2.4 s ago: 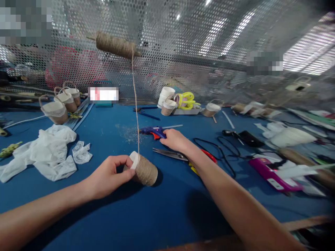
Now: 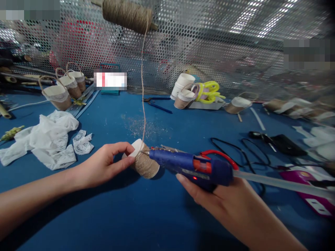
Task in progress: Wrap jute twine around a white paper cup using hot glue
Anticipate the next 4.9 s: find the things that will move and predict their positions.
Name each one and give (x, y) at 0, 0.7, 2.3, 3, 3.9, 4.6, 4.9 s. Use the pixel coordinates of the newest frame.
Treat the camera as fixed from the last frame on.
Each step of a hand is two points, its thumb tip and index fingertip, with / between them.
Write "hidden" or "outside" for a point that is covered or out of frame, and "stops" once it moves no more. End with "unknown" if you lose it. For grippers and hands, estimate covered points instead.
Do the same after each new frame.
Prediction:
blue hot glue gun: (194, 168) (195, 166) (193, 164) (191, 168) (191, 157) (192, 164) (191, 156)
left hand: (135, 158)/(135, 163) (134, 157)/(140, 149) (133, 157)/(139, 148) (134, 157)/(141, 146) stops
right hand: (180, 178)/(183, 189) (181, 176)/(182, 182) (182, 172)/(196, 194) (179, 177)/(184, 188) (180, 168)/(201, 192) (179, 174)/(193, 194) (180, 164)/(201, 190)

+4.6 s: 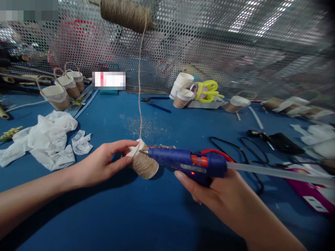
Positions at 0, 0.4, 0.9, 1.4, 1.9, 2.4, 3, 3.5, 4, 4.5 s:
blue hot glue gun: (191, 163) (189, 155) (190, 155) (190, 156) (190, 156) (190, 139) (164, 121) (165, 123) (166, 125) (166, 125)
jute twine strand: (140, 112) (140, 112) (140, 112) (140, 112) (140, 112) (140, 112) (140, 112) (145, 108) (162, 117) (162, 118)
left hand: (133, 157)/(142, 145) (131, 157)/(139, 145) (132, 157)/(139, 146) (133, 157)/(141, 144) (132, 156)/(140, 144) (132, 156)/(139, 144) (132, 158)/(140, 148) (133, 158)/(140, 153) (134, 160)/(139, 159) (133, 162)/(136, 166)
right hand: (178, 173)/(192, 193) (179, 163)/(200, 189) (180, 165)/(201, 191) unknown

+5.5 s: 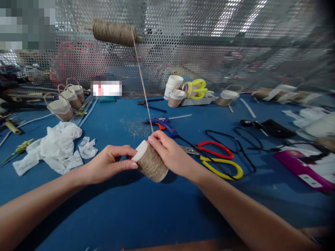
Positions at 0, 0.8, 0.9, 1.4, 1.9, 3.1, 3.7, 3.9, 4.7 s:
twine-wrapped white paper cup: (151, 162) (143, 161) (142, 161) (146, 163) (145, 162) (149, 179) (160, 226) (161, 216) (147, 161)
blue hot glue gun: (163, 124) (163, 124) (163, 124) (163, 124) (163, 124) (163, 124) (163, 124) (163, 124) (167, 113)
jute twine strand: (149, 114) (142, 113) (139, 112) (141, 111) (139, 110) (128, 96) (124, 135) (101, 135) (104, 124)
left hand: (137, 165)/(140, 166) (145, 168)/(141, 164) (143, 165)/(139, 164) (140, 166)/(137, 166) (144, 164)/(138, 163) (142, 170)/(136, 171) (158, 227)/(147, 214) (153, 201)/(143, 196) (139, 157)/(135, 163)
right hand: (149, 136)/(151, 144) (144, 144)/(146, 149) (142, 146)/(144, 151) (144, 143)/(144, 146) (142, 145)/(141, 146) (129, 79)/(124, 77) (141, 184)/(135, 188) (126, 147)/(115, 144) (170, 126)/(170, 118)

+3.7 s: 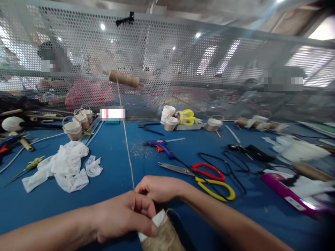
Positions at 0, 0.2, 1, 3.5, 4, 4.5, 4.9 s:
twine-wrapped white paper cup: (161, 236) (162, 228) (148, 179) (146, 176) stops
blue hot glue gun: (160, 146) (160, 146) (163, 137) (177, 175) (177, 175) (177, 177) (176, 178)
jute twine strand: (129, 155) (110, 154) (112, 145) (115, 146) stops
left hand: (160, 235)/(150, 227) (155, 213)/(146, 210) (141, 175)/(137, 181) (137, 174)/(133, 169) stops
right hand: (142, 204)/(136, 208) (129, 166)/(119, 162) (166, 148)/(166, 141) (169, 187)/(171, 191) (171, 187)/(175, 194) (171, 186)/(171, 189) (171, 186)/(169, 189)

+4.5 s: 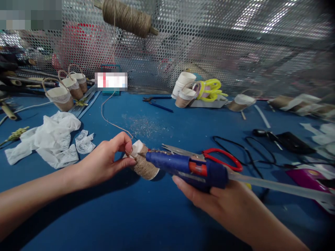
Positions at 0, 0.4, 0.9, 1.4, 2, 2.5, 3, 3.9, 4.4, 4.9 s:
blue hot glue gun: (189, 169) (187, 172) (190, 170) (192, 163) (191, 165) (191, 164) (190, 161) (188, 171) (190, 158) (191, 166)
right hand: (178, 177)/(177, 179) (178, 178)/(174, 179) (181, 181)/(174, 177) (179, 174)/(184, 183) (178, 172)/(188, 188) (178, 174)/(190, 192) (178, 172)/(185, 187) (178, 180)/(178, 188) (177, 169)/(192, 187) (178, 177)/(184, 190)

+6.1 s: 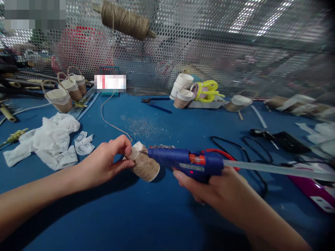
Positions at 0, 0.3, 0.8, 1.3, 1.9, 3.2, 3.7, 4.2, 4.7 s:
twine-wrapped white paper cup: (145, 163) (145, 163) (145, 163) (144, 163) (145, 163) (147, 170) (146, 170) (152, 181) (153, 182)
blue hot glue gun: (189, 163) (187, 165) (187, 155) (188, 156) (189, 151) (171, 128) stops
jute twine strand: (107, 123) (107, 123) (107, 123) (107, 123) (107, 123) (110, 129) (123, 117) (141, 123) (142, 134)
left hand: (131, 158)/(126, 156) (131, 158)/(127, 157) (130, 158)/(126, 156) (131, 158)/(126, 156) (131, 158)/(126, 157) (132, 166)/(132, 172) (132, 168)/(136, 165) (139, 173)/(142, 154) (139, 175)/(142, 158)
right hand: (176, 175)/(191, 193) (174, 177)/(189, 193) (172, 162)/(191, 179) (173, 164)/(192, 181) (173, 160)/(182, 171) (129, 130)/(128, 147) (134, 139)/(136, 142) (163, 137)/(163, 135) (160, 139)/(161, 139)

